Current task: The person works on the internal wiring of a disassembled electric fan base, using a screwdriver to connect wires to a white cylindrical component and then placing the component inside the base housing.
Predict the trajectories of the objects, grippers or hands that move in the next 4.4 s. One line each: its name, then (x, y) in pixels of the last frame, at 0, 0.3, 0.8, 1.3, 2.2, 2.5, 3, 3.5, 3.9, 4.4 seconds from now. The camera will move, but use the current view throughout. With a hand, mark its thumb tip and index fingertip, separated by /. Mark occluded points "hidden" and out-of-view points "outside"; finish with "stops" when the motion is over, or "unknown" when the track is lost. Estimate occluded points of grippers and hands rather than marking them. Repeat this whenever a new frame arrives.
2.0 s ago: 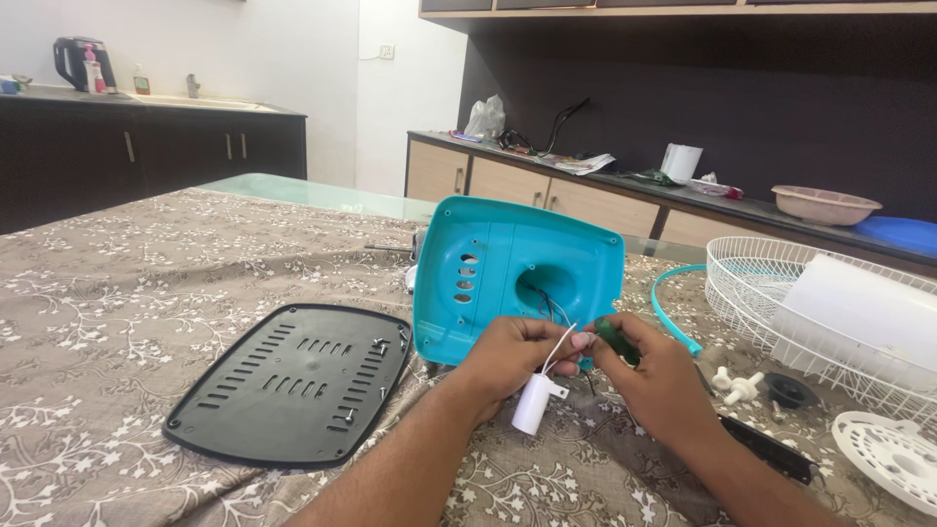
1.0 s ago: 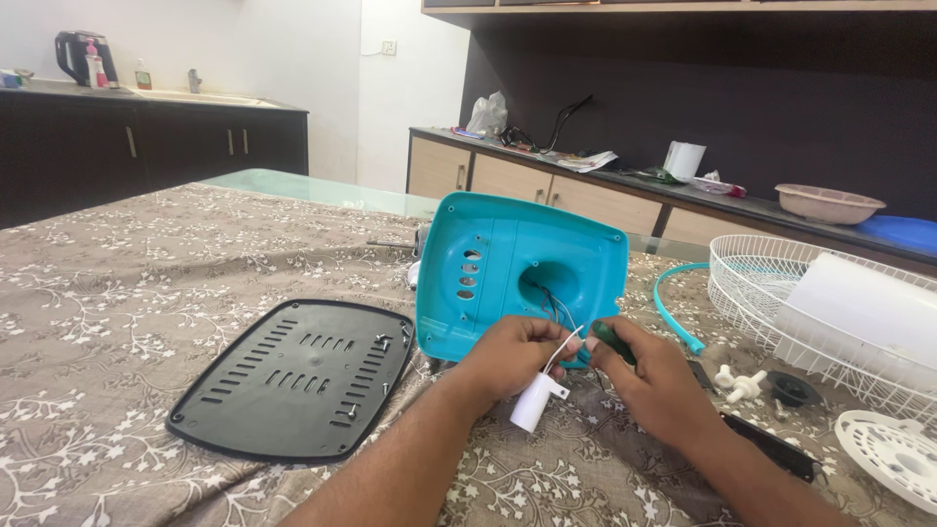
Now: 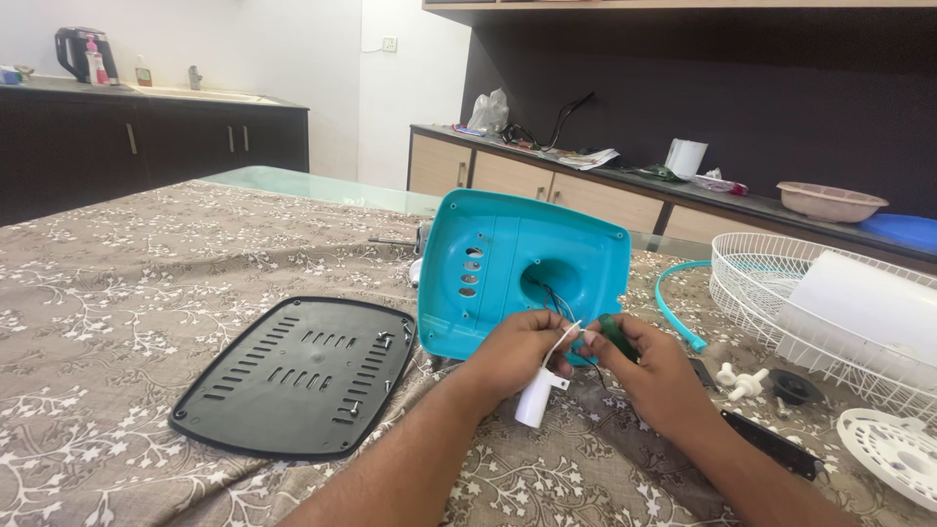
green-handled screwdriver: (618, 337) (622, 336) (615, 334) (620, 351) (647, 318) (663, 332) (672, 337) (661, 317) (638, 331) (630, 339)
left hand: (572, 331)/(579, 341) (575, 339)/(575, 340) (577, 339)/(577, 341) (573, 339)/(575, 345) (570, 351)/(567, 346) (564, 391)/(562, 378) (576, 395)/(575, 385) (574, 396)/(577, 384) stops
right hand: (595, 342)/(588, 341) (598, 338)/(587, 333) (593, 341)/(589, 336) (596, 361)/(598, 339) (620, 317)/(615, 328) (675, 291)/(648, 314) (714, 291)/(698, 334) (673, 270)/(671, 321) (647, 287)/(653, 337) (644, 290)/(654, 336)

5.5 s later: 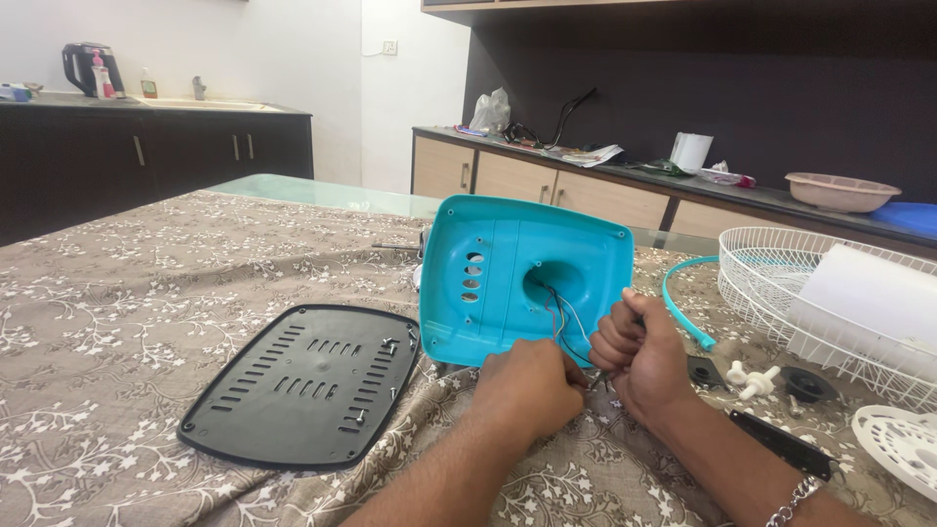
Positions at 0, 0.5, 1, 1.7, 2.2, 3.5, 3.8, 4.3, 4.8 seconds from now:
green-handled screwdriver: (622, 346) (618, 351) (649, 329) (624, 333) (619, 334) (624, 333) (670, 325) (634, 329) (610, 354)
left hand: (572, 398)/(578, 392) (572, 397)/(570, 391) (571, 367)/(566, 366) (567, 316)/(560, 313) (571, 320)/(563, 320) (572, 333)/(566, 333) (567, 388)/(577, 382) (568, 397)/(578, 391) (561, 393)/(577, 376)
right hand: (630, 292)/(648, 340) (621, 293)/(639, 336) (645, 286)/(638, 313) (582, 324)/(584, 298) (583, 323)/(586, 309) (595, 322)/(592, 318) (685, 283)/(675, 317) (638, 278)/(638, 314) (625, 281)/(633, 315)

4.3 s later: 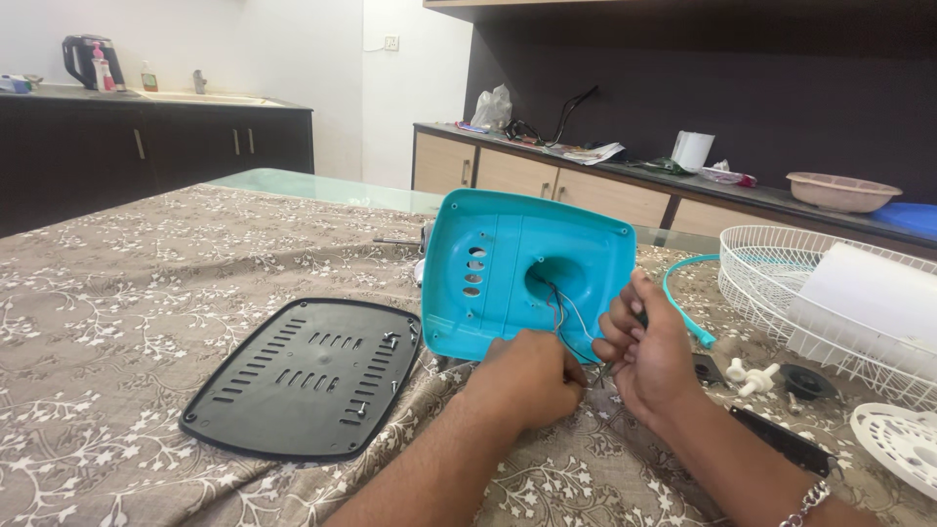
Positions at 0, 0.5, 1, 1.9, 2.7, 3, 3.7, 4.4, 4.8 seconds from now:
green-handled screwdriver: (637, 325) (612, 349) stops
left hand: (569, 392)/(580, 387) (562, 388)/(578, 371) (559, 385)/(576, 366) (565, 386)/(579, 355) (571, 389)/(576, 379) (568, 391)/(577, 385) stops
right hand: (641, 274)/(640, 310) (628, 277)/(636, 311) (625, 279)/(630, 313) stops

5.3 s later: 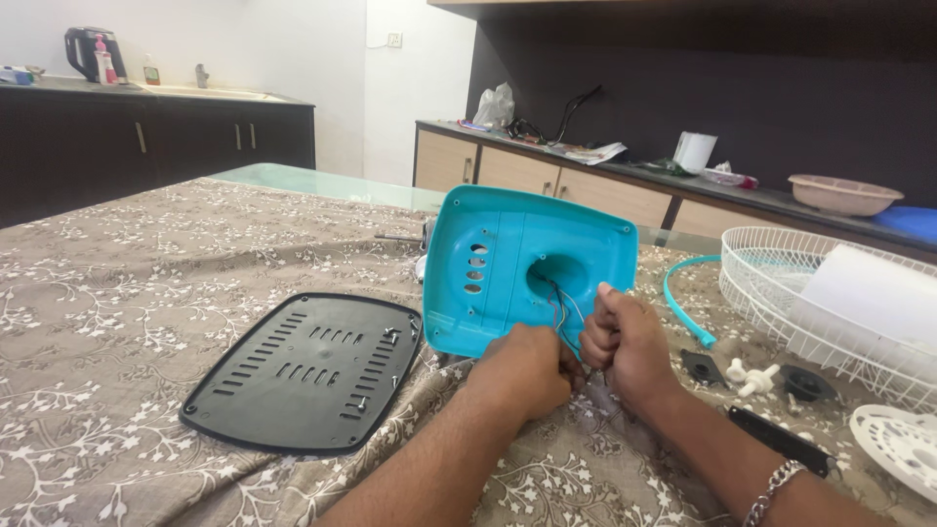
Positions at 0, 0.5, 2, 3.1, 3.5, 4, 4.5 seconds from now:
green-handled screwdriver: (600, 359) (594, 351) (624, 325) (633, 324) (639, 331) (635, 322) (637, 316)
left hand: (565, 389)/(572, 386) (564, 383)/(560, 383) (567, 316)/(568, 307) (571, 308)/(572, 312) (573, 310)/(576, 324) (581, 325)/(578, 320) (574, 314)/(575, 321)
right hand: (604, 290)/(621, 329) (602, 276)/(617, 313) (588, 324)/(594, 310) (596, 317)/(595, 315) (600, 321)/(597, 312) (602, 319)/(600, 321) (602, 311)/(599, 319)

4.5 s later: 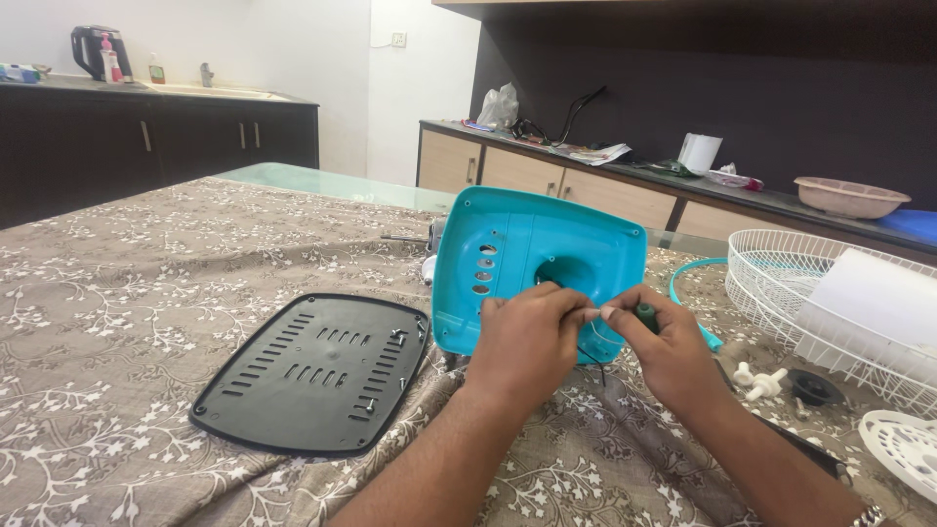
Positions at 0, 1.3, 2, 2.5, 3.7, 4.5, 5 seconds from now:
green-handled screwdriver: (646, 318) (657, 327) (647, 335) (641, 331) (640, 322) (667, 319) (695, 315)
left hand: (583, 315)/(584, 322) (593, 314)/(593, 329) (597, 325)/(593, 332) (598, 322)/(585, 328) (594, 310)/(582, 317) (565, 302)/(553, 302) (580, 292)/(571, 299)
right hand: (610, 312)/(607, 321) (617, 318)/(604, 317) (609, 334)/(605, 309) (603, 322)/(605, 310) (602, 311)/(601, 308) (633, 302)/(627, 302) (643, 300)/(639, 285)

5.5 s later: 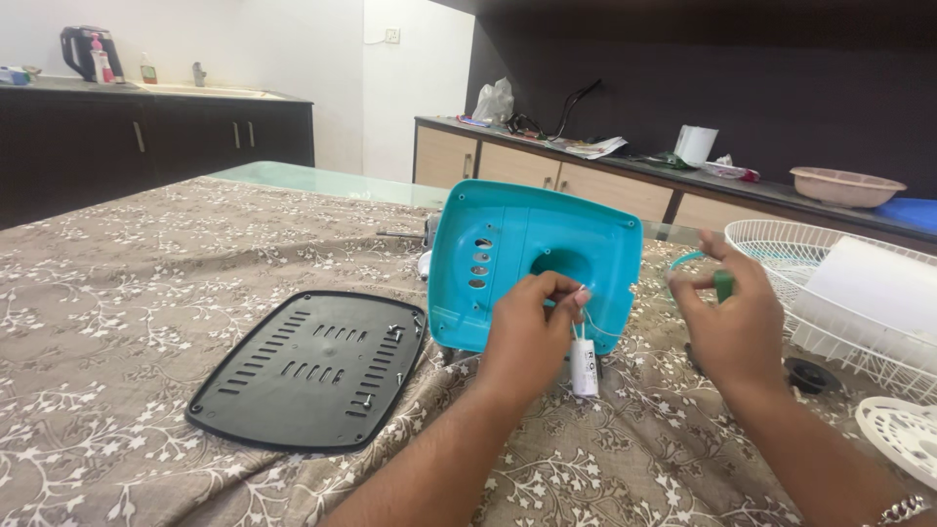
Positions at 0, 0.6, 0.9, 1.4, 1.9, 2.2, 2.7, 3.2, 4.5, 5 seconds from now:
white cylindrical capacitor with wire leads: (584, 367) (596, 338) (624, 366) (641, 384) (656, 389) (653, 390) (647, 392) (646, 394) (643, 354) (653, 393)
green-handled screwdriver: (723, 287) (653, 374) (647, 316) (648, 316) (653, 318) (648, 319) (645, 323) (641, 323) (643, 339) (646, 324)
left hand: (583, 294)/(578, 295) (559, 277)/(558, 274) (578, 288)/(588, 287) (577, 299)/(567, 304) (577, 317)/(581, 291) (575, 317)/(576, 313) (576, 321)/(573, 316) (578, 330)/(572, 325) (578, 325)/(577, 334) (583, 330)/(586, 319)
right hand: (671, 278)/(702, 238) (642, 284)/(607, 278) (601, 310)/(592, 301) (599, 312)/(594, 320) (605, 316)/(600, 328) (603, 319)/(594, 330) (598, 323)/(596, 327) (602, 326)/(604, 348) (600, 341)/(596, 326) (606, 328)/(597, 343)

